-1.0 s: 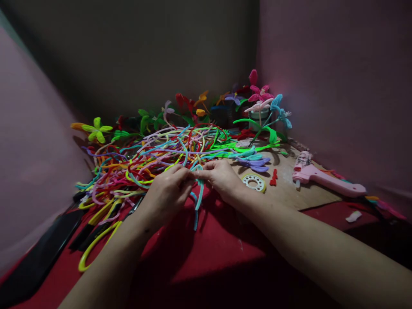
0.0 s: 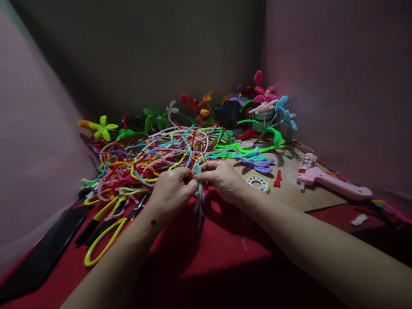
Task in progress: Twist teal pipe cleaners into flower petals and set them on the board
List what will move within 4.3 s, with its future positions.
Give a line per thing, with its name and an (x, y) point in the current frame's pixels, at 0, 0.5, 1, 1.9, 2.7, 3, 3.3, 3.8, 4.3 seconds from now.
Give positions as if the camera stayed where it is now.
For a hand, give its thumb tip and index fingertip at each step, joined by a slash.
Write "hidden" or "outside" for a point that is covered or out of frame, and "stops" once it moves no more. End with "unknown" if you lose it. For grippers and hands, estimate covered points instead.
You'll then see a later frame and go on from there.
left hand: (195, 181)/(196, 186) (194, 183)/(195, 188) (194, 181)/(197, 183) (191, 172)/(187, 166) (204, 178)/(200, 179) (204, 178)/(201, 172) (203, 178)/(199, 182) (201, 187)/(200, 182) (201, 175)/(202, 177)
right hand: (197, 180)/(200, 177) (198, 179)/(195, 176) (204, 176)/(202, 174) (201, 168)/(202, 168) (201, 168)/(203, 168) stops

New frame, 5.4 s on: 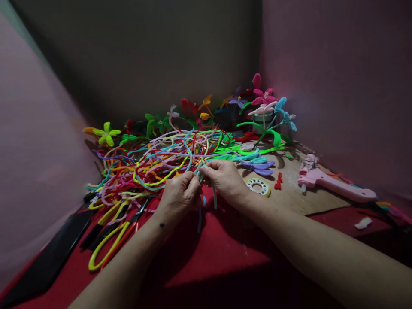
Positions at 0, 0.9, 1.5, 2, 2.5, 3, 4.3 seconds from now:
teal pipe cleaner petal: (199, 173) (192, 163) (190, 161) (192, 161) (192, 163) (201, 174) (202, 171)
left hand: (202, 177)/(200, 191) (187, 168)/(190, 175) (189, 171)/(190, 176) (192, 170)/(189, 174) (197, 174)/(192, 169) (202, 178)/(202, 181) (203, 180)/(206, 184)
right hand: (200, 168)/(204, 178) (190, 175)/(196, 184) (199, 158)/(206, 162) (196, 166)/(201, 172) (194, 170)/(200, 177) (199, 162)/(198, 167) (203, 162)/(210, 169)

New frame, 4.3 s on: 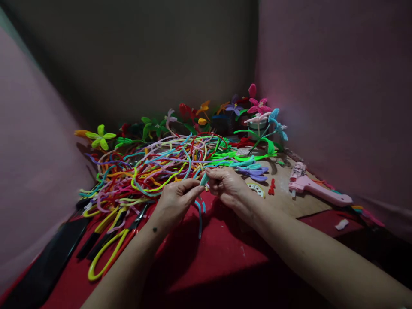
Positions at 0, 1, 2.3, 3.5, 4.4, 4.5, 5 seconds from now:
teal pipe cleaner petal: (204, 179) (202, 182) (193, 179) (192, 179) (191, 188) (190, 187) (189, 191)
left hand: (205, 189)/(207, 192) (204, 189)/(197, 199) (197, 180)/(193, 188) (194, 180)/(192, 180) (192, 180)/(189, 188) (194, 182)/(192, 189) (195, 189)/(188, 197)
right hand: (205, 171)/(211, 177) (203, 171)/(206, 179) (197, 185)/(200, 188) (191, 190)/(200, 199) (188, 194)/(200, 201) (188, 195)/(200, 202) (189, 199)/(198, 205)

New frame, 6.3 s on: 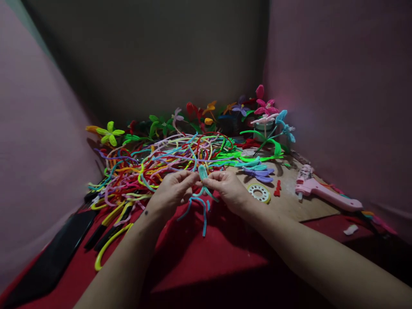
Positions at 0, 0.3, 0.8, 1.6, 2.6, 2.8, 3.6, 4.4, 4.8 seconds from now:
teal pipe cleaner petal: (203, 174) (205, 174) (215, 162) (213, 163) (198, 179) (197, 180) (201, 187) (198, 184) (196, 181)
left hand: (202, 176)/(201, 184) (202, 186)/(199, 191) (196, 175)/(194, 179) (221, 187)/(218, 194) (199, 179)/(201, 174) (201, 180)/(200, 185) (201, 178)/(198, 186) (200, 180)/(196, 185) (199, 177)/(193, 187)
right hand: (202, 181)/(211, 190) (205, 179)/(211, 187) (213, 167)/(218, 178) (211, 168)/(217, 178) (197, 185)/(206, 197) (198, 188)/(204, 198) (203, 193)/(210, 199) (198, 191)/(203, 198) (201, 190)/(201, 197)

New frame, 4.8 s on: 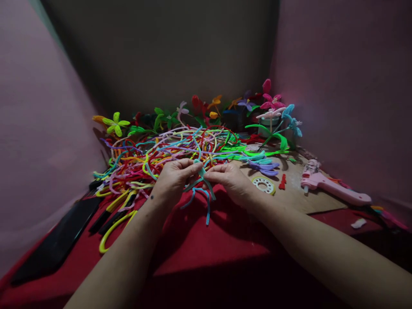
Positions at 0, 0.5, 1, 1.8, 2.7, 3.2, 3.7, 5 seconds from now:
teal pipe cleaner petal: (201, 169) (204, 167) (203, 166) (202, 170) (206, 169) (210, 163) (213, 160) (215, 172)
left hand: (204, 165)/(198, 175) (208, 171)/(203, 180) (206, 175)/(204, 179) (202, 180)/(204, 179) (206, 164)/(207, 170) (208, 170)/(207, 173) (210, 172)/(207, 177) (209, 175)/(214, 176)
right hand: (206, 178)/(205, 184) (211, 173)/(211, 180) (209, 174)/(210, 180) (208, 175)/(213, 182) (210, 178)/(211, 181) (212, 173)/(215, 177) (213, 169)/(214, 171) (214, 173)/(220, 177)

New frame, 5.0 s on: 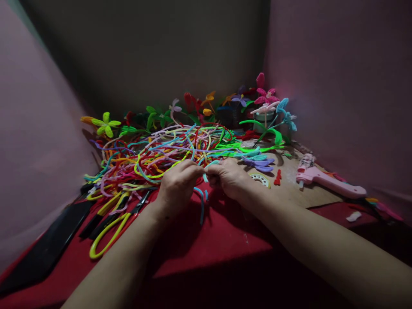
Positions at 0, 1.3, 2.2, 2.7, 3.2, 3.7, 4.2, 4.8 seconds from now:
teal pipe cleaner petal: (207, 171) (206, 165) (204, 169) (213, 163) (208, 163) (209, 161) (208, 160) (199, 147)
left hand: (201, 174)/(207, 175) (192, 170)/(198, 167) (198, 176)/(197, 180) (205, 175)/(203, 178) (202, 178)/(200, 185) (201, 169)/(203, 170) (207, 175)/(206, 184) (196, 168)/(196, 172)
right hand: (206, 172)/(213, 175) (205, 169)/(205, 171) (203, 173)/(203, 176) (210, 170)/(214, 174) (208, 171)/(209, 174) (210, 165)/(213, 169) (205, 158)/(206, 166) (214, 147)/(211, 158)

